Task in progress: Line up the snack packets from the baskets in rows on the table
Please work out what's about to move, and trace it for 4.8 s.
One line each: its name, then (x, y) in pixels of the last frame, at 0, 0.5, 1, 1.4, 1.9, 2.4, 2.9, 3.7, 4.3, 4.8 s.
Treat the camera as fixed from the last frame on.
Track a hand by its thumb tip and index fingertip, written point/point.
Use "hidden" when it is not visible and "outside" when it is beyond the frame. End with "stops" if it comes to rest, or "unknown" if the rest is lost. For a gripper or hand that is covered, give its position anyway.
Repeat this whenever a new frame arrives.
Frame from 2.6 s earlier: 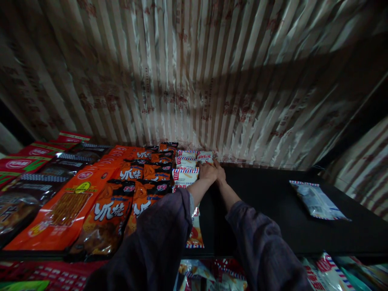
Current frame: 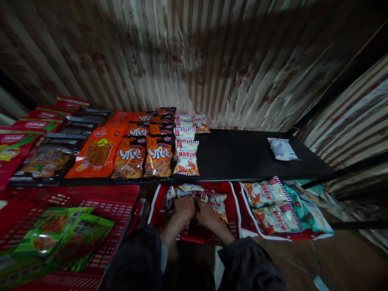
white snack packet with striped edges: hidden (198, 215) (215, 168) (211, 159) (207, 162) (203, 164) (198, 171) (214, 152) stops
left hand: (190, 201)/(192, 204) (200, 203)/(195, 210) (207, 155)/(204, 161) (200, 148)/(197, 156) (195, 144)/(192, 155) (191, 146)/(188, 150) (193, 151)/(189, 154) (214, 162)/(207, 152) stops
right hand: (197, 209)/(191, 203) (209, 200)/(211, 200) (232, 174)/(217, 167) (219, 176)/(218, 175) (211, 181)/(213, 178) (209, 182)/(210, 177) (206, 186)/(206, 180) (217, 172)/(221, 172) (221, 169)/(220, 169) (222, 169)/(223, 170)

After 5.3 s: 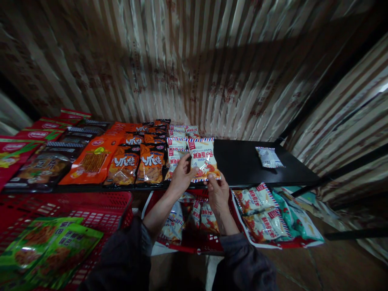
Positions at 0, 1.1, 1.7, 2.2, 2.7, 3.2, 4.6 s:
white snack packet with striped edges: (203, 159) (192, 162) (192, 165) (189, 168) stops
right hand: (210, 174)/(213, 169) (195, 192)/(187, 179) (195, 182)/(197, 188) (192, 187)/(191, 182) (191, 187)/(192, 190) (202, 181)/(203, 184) (205, 180)/(208, 180)

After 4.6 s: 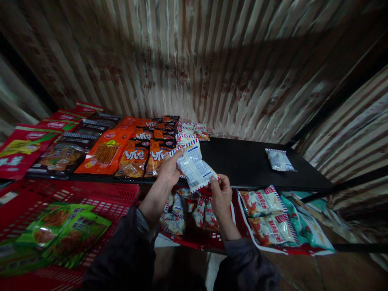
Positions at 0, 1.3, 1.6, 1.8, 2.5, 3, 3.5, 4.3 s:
white snack packet with striped edges: (195, 167) (195, 163) (203, 163) (212, 166) (210, 164) (206, 165) (210, 162) (210, 165)
left hand: (184, 148)/(185, 150) (181, 149)/(185, 148) (185, 144)/(193, 148) (186, 144)/(198, 147) (207, 160)/(205, 157) (205, 159)/(202, 158) (211, 170)/(206, 161) (208, 170)/(207, 163)
right hand: (213, 178)/(216, 179) (199, 186)/(200, 169) (206, 184)/(213, 168) (211, 183)/(219, 168) (219, 177)/(211, 178) (217, 175)/(214, 172) (221, 174)/(216, 174) (221, 175)/(217, 174)

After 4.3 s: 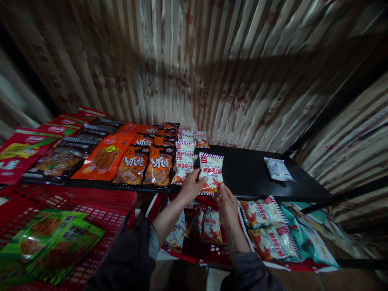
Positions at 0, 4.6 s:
white snack packet with striped edges: (210, 173) (202, 149)
left hand: (208, 178)/(207, 171) (219, 170)/(225, 168)
right hand: (221, 183)/(217, 182) (216, 168)/(213, 162)

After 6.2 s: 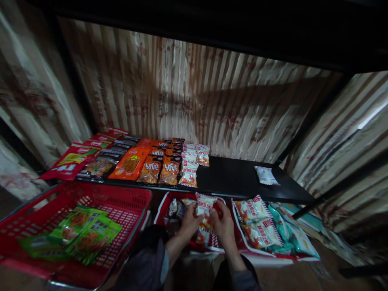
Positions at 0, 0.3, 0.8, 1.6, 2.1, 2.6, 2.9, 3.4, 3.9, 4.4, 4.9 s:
white snack packet with striped edges: (206, 209) (197, 191) (189, 193) (187, 204) (183, 207) (187, 213) (191, 204) (194, 201) (184, 194) stops
right hand: (214, 209)/(215, 201) (205, 209)/(207, 200) (192, 210)/(196, 206) (192, 220)/(197, 216) (205, 204)/(201, 199) (201, 190)/(202, 192) (206, 184)/(207, 187) (207, 181)/(208, 185) (196, 192)/(193, 194) (188, 204)/(191, 198) (191, 203)/(191, 201)

